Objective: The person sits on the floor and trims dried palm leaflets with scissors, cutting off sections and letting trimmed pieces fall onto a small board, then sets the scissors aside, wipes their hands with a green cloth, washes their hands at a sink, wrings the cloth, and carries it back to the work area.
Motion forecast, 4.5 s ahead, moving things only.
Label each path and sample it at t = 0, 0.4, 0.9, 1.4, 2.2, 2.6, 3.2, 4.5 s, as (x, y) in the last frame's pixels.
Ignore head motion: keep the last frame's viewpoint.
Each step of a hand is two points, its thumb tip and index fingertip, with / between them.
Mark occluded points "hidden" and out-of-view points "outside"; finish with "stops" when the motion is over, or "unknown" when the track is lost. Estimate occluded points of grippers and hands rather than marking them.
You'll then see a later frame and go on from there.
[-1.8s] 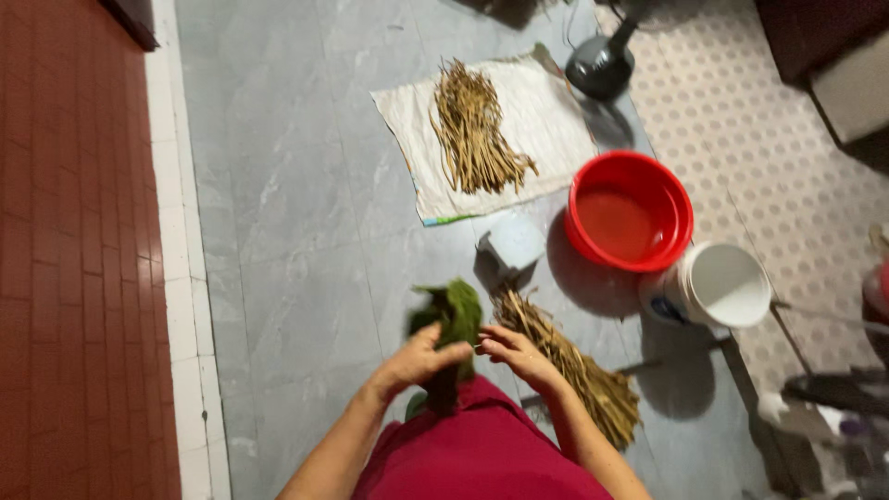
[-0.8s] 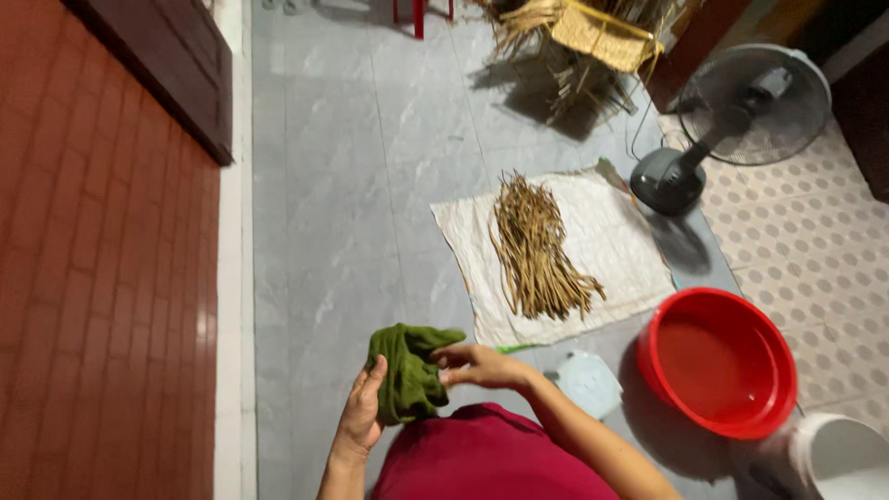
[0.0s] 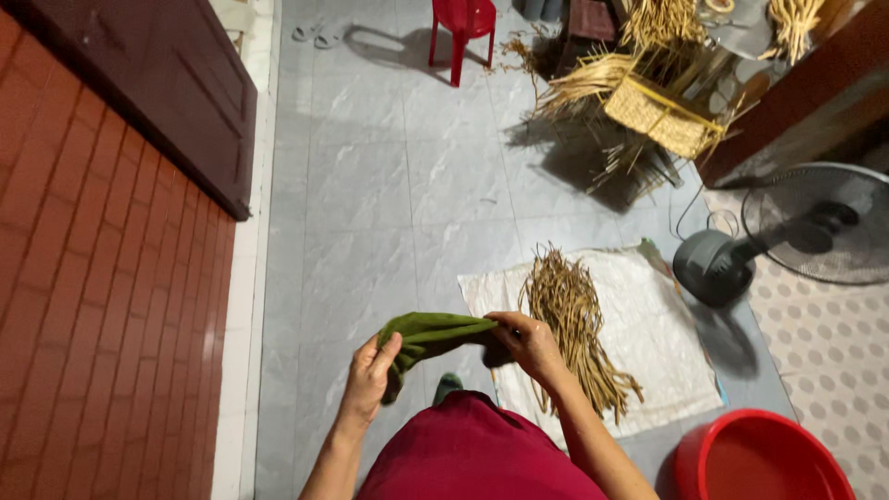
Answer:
green cloth: (438, 337) (427, 259) (422, 199) (450, 120) (508, 59) (520, 22) outside outside
red plastic chair: (463, 22) (463, 22) (463, 22) (463, 22) (463, 22) (463, 22) (463, 22) outside
left hand: (396, 337)/(413, 331) (366, 253)/(390, 244) (398, 167)/(424, 175) (412, 97)/(424, 103) (453, 84)/(458, 94) (408, 81)/(412, 91) (407, 48)/(395, 58) outside/(449, 0)
right hand: (497, 330)/(492, 315) (507, 226)/(504, 207) (453, 217)/(448, 209) (502, 137)/(499, 126) (521, 26)/(500, 42) outside/(515, 8) outside outside

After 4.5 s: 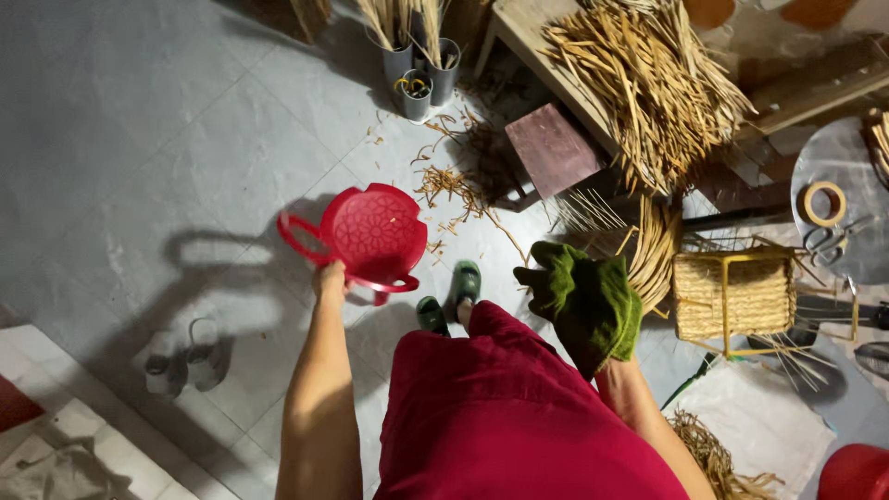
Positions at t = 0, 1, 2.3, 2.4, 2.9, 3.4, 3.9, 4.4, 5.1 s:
green cloth: (585, 301) (587, 199) (501, 87) (501, 78) (495, 47) (482, 38) (412, 13) (406, 112) (426, 160)
red plastic chair: (361, 242) (311, 228) (305, 237) (340, 134) stops
left hand: (344, 246)/(343, 245) (257, 239)/(241, 247) (285, 246)/(275, 255) (294, 223)/(291, 231) (335, 212)/(333, 206) (316, 213)/(314, 210) (266, 159)/(270, 156) (302, 168)/(301, 161) (358, 258)/(356, 259)
right hand: (585, 268)/(569, 252) (593, 229)/(569, 230) (514, 109)/(507, 121) (517, 99)/(511, 112) (498, 25)/(488, 44) (486, 4)/(475, 25) outside/(409, 9) (385, 109)/(389, 103) (417, 154)/(424, 147)

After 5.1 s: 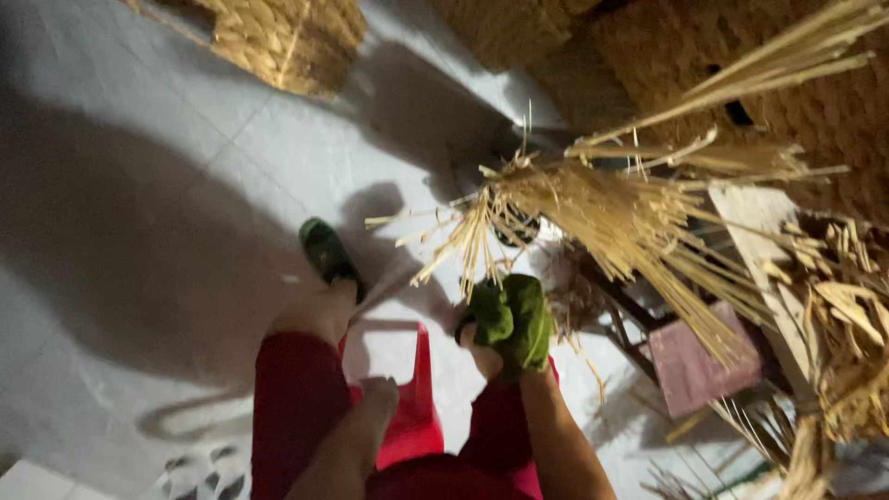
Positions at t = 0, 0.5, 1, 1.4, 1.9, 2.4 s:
green cloth: (511, 319) (528, 278) (525, 252) (434, 237) (362, 234) (369, 178)
left hand: (401, 379)/(397, 370) (417, 380)/(423, 366) (453, 314)/(459, 297) (408, 231)/(419, 197) (348, 218)/(367, 187) (339, 159)/(374, 131)
right hand: (499, 308)/(506, 286) (498, 266)/(523, 240) (527, 221)/(521, 207) (424, 221)/(414, 205) (501, 174)/(493, 157) (614, 102)/(563, 108)

